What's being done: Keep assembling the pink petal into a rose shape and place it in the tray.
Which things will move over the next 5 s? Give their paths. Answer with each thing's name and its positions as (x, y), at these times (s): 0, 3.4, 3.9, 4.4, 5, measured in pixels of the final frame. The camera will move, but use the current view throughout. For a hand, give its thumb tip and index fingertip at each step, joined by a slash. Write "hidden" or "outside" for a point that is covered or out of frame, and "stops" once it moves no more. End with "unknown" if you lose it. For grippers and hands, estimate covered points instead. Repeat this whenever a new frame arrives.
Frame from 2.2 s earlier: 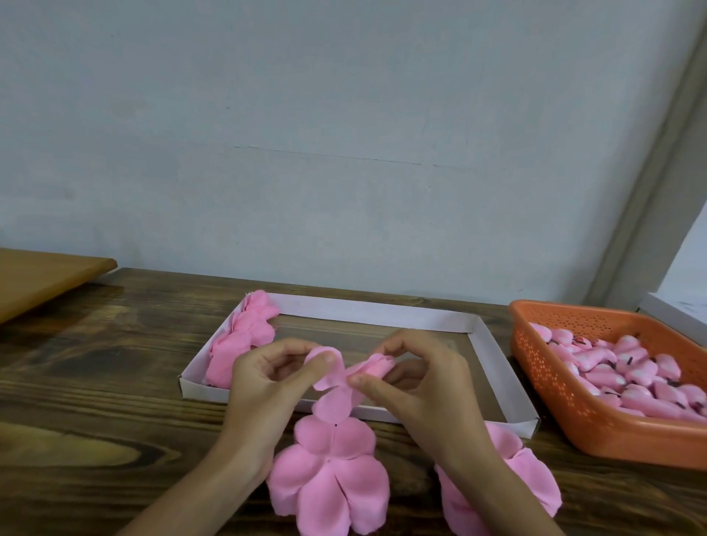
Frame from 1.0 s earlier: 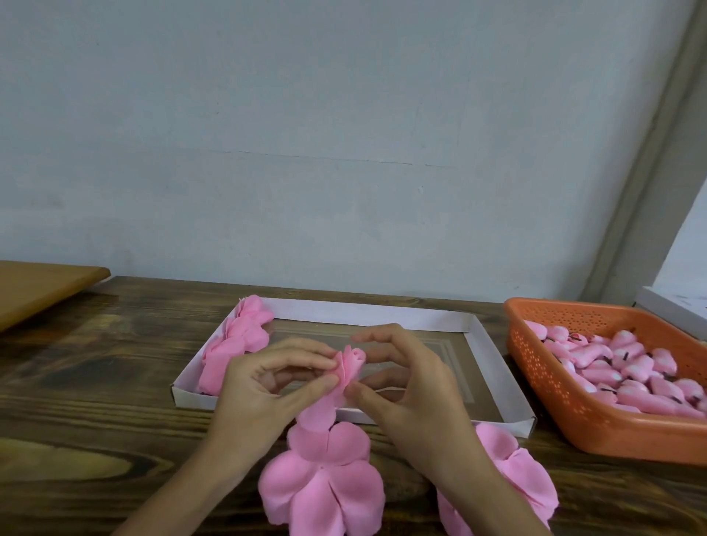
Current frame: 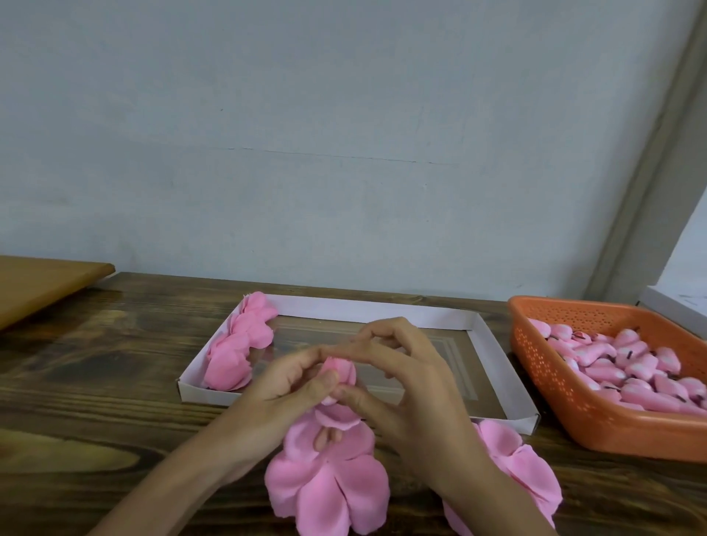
pink foam rose bud: (337, 381) (323, 379) (325, 390) (328, 405) (321, 401)
right hand: (334, 387)/(329, 349) (331, 392)/(347, 377) (340, 388)/(340, 367) (356, 404)/(349, 396) (343, 417)/(337, 412)

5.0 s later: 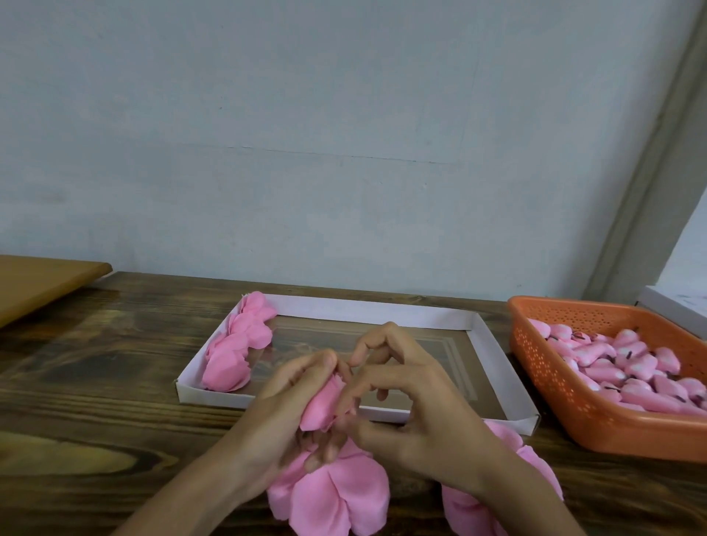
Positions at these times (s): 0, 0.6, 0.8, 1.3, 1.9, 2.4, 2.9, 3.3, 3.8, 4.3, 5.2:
pink foam rose bud: (321, 402) (316, 391) (309, 388) (305, 389) (301, 355) (327, 355) (300, 354) (310, 362) (300, 359) (309, 363) (291, 365)
left hand: (339, 359)/(347, 383) (366, 412)/(350, 372) (363, 400)/(337, 389) (357, 393)/(334, 388) (346, 337)/(326, 334) (382, 348)/(376, 354) (353, 342)/(336, 370) (359, 340)/(362, 350) (354, 342)/(344, 368) (340, 350)/(327, 373) (334, 335)/(309, 380)
right hand: (343, 418)/(337, 413) (322, 432)/(333, 365) (313, 423)/(321, 376) (313, 426)/(316, 387) (303, 397)/(320, 366) (341, 369)/(326, 364) (337, 374)/(334, 381) (311, 401)/(327, 370) (316, 380)/(315, 359) (359, 375)/(326, 347) (340, 373)/(342, 373)

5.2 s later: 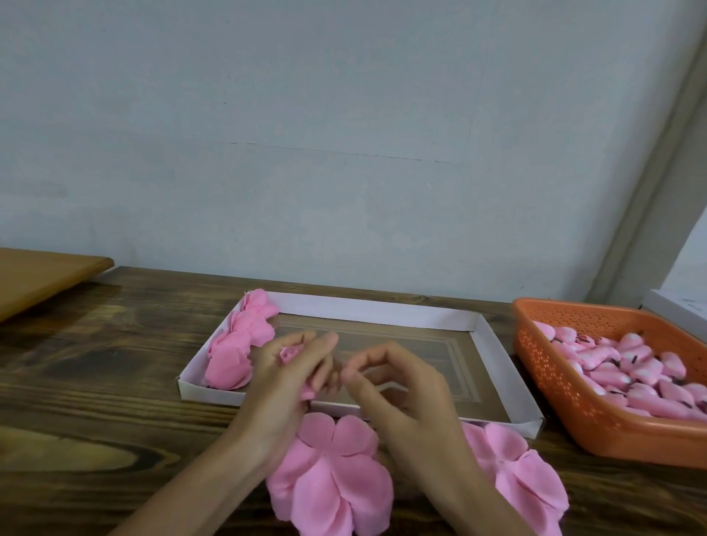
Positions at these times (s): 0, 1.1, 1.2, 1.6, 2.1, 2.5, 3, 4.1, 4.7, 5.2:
pink foam rose bud: (296, 365) (356, 362) (353, 368) (362, 356) (366, 349) (361, 349) (354, 356) (355, 356) (352, 365) (355, 364)
pink five-lobed petal sheet: (330, 461) (328, 462) (324, 457) (331, 415) (322, 394) (320, 389) (318, 396) (327, 395) (333, 397) (334, 399)
left hand: (340, 335)/(313, 380) (321, 426)/(310, 418) (313, 431)/(304, 423) (320, 374)/(310, 377) (334, 357)/(324, 357) (334, 357)/(331, 355) (333, 359)/(330, 354) (327, 352)/(328, 355) (332, 343)/(328, 344) (335, 339)/(344, 333)
right hand: (346, 374)/(347, 374) (360, 375)/(352, 351) (358, 380)/(351, 363) (364, 370)/(357, 358) (366, 363)/(361, 342) (361, 366)/(360, 343) (351, 372)/(354, 352) (353, 374)/(356, 355) (344, 384)/(349, 360) (345, 382)/(353, 358)

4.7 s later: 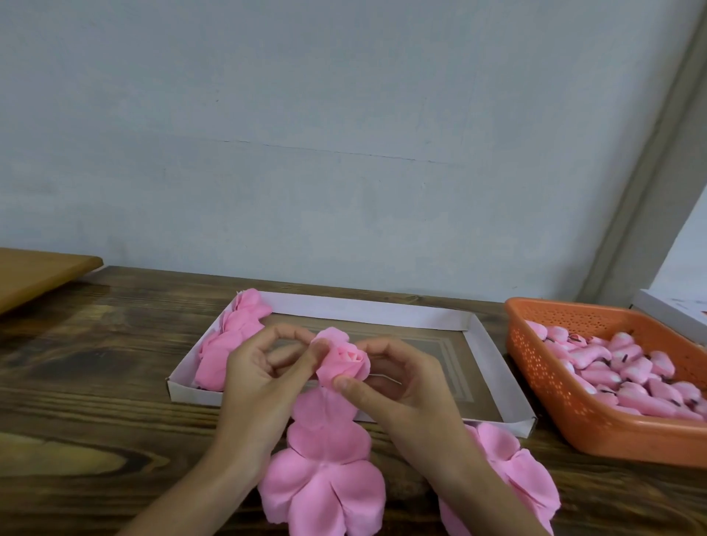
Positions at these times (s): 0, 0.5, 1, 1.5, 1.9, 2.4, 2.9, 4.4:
pink foam rose bud: (344, 365) (347, 364) (352, 363) (372, 349) (359, 365) (356, 369) (362, 367) (353, 372)
pink five-lobed petal sheet: (324, 398) (324, 399) (325, 399) (333, 378) (322, 378) (326, 382) (338, 383) (332, 375)
left hand: (324, 343)/(320, 344) (327, 339)/(337, 333) (332, 350)/(344, 336) (339, 357)/(334, 339) (322, 350)/(323, 346) (337, 347)/(336, 359) (360, 384)/(326, 321) (342, 356)/(340, 345)
right hand: (336, 384)/(341, 360) (336, 382)/(345, 358) (340, 380)/(360, 328) (368, 358)/(372, 342) (353, 372)/(358, 356) (343, 381)/(346, 346) (359, 372)/(356, 356) (346, 380)/(347, 365)

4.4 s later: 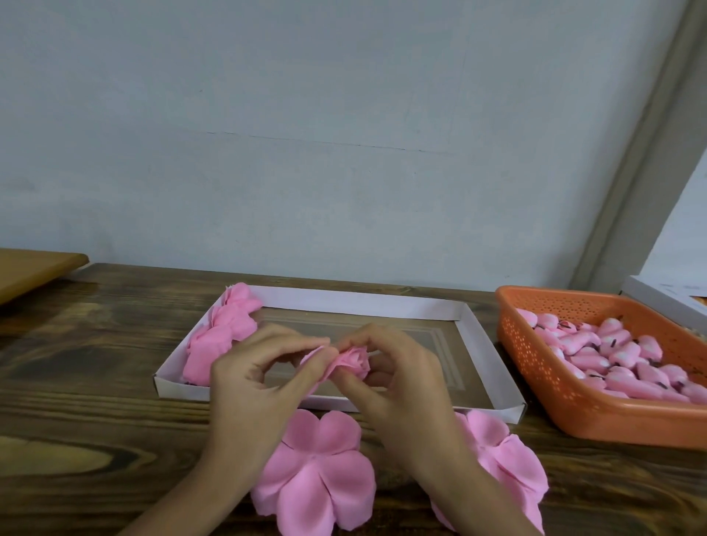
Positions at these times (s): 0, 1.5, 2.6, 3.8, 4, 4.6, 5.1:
pink foam rose bud: (340, 362) (311, 351) (313, 343) (308, 348) stops
pink five-lobed petal sheet: (319, 366) (325, 380) (317, 364) hidden hidden hidden hidden
left hand: (328, 346)/(326, 336) (337, 360)/(342, 345) (278, 297)/(349, 337) (349, 352)/(343, 358) (327, 330)/(328, 355) (333, 341)/(335, 342) (338, 339)/(341, 334)
right hand: (334, 371)/(335, 355) (327, 340)/(341, 342) (310, 370)/(301, 365) (307, 393)/(339, 349) (315, 379)/(345, 339) (324, 372)/(331, 368) (333, 358)/(345, 365)

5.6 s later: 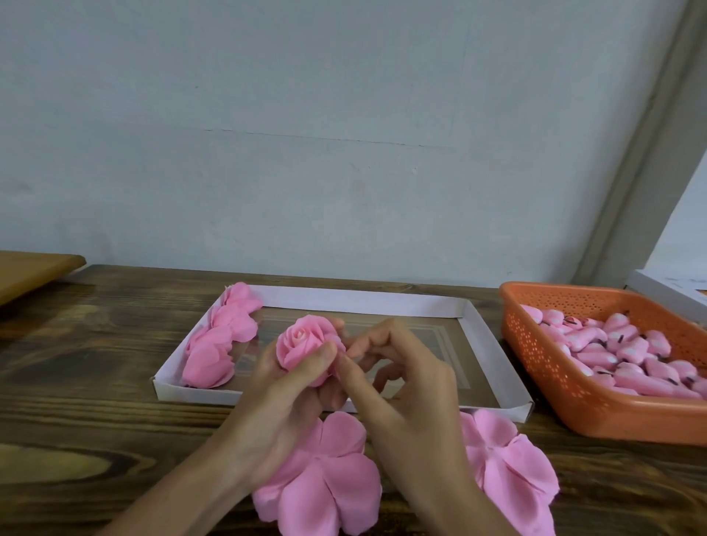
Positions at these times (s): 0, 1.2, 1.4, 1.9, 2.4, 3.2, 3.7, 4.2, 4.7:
pink foam rose bud: (308, 347) (308, 350) (308, 350) (311, 367) (299, 368) (296, 366) (287, 352) (266, 344) (290, 355)
left hand: (341, 344)/(341, 338) (354, 375)/(350, 340) (356, 377)/(348, 354) (363, 382)/(357, 377) (346, 390)/(324, 396) (321, 317)/(346, 330) (334, 357)/(349, 347) (324, 330)/(303, 360) (330, 331)/(351, 332)
right hand: (336, 356)/(352, 366) (333, 380)/(328, 372) (330, 377)/(327, 366) (307, 416)/(302, 345) (302, 415)/(302, 363) (289, 403)/(309, 357) (302, 379)/(294, 361) (320, 376)/(338, 359) (296, 385)/(318, 354)

